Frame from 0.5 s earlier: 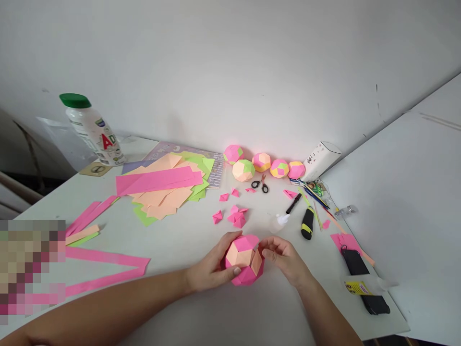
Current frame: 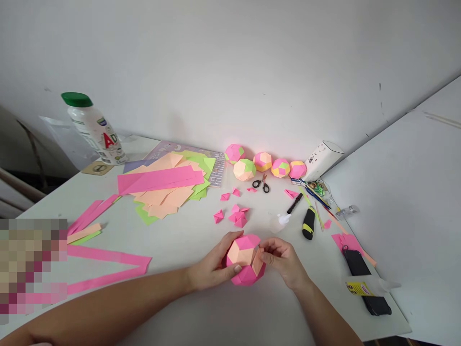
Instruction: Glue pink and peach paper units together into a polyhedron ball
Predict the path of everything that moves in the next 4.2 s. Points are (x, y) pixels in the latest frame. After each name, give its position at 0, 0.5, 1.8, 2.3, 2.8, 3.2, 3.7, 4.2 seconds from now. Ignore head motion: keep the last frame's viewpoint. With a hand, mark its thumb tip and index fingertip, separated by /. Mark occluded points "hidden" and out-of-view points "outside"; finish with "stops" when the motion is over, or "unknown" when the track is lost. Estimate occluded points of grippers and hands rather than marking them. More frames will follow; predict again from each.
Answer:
pink and peach paper polyhedron ball: (246, 260) (244, 263) (244, 264) (243, 266) (244, 266) (246, 268) (247, 271) (247, 272)
left hand: (240, 266)/(246, 233) (238, 265)/(245, 233) (238, 260)/(246, 233) (238, 261)/(246, 234) (239, 261)/(248, 235) (239, 289)/(252, 250) (241, 302)/(253, 253) (242, 304)/(254, 255)
right hand: (260, 253)/(260, 248) (258, 254)/(259, 251) (258, 258)/(260, 255) (257, 261)/(259, 257) (257, 261)/(259, 259) (257, 261)/(256, 258) (257, 263)/(258, 260) (253, 262)/(257, 260)

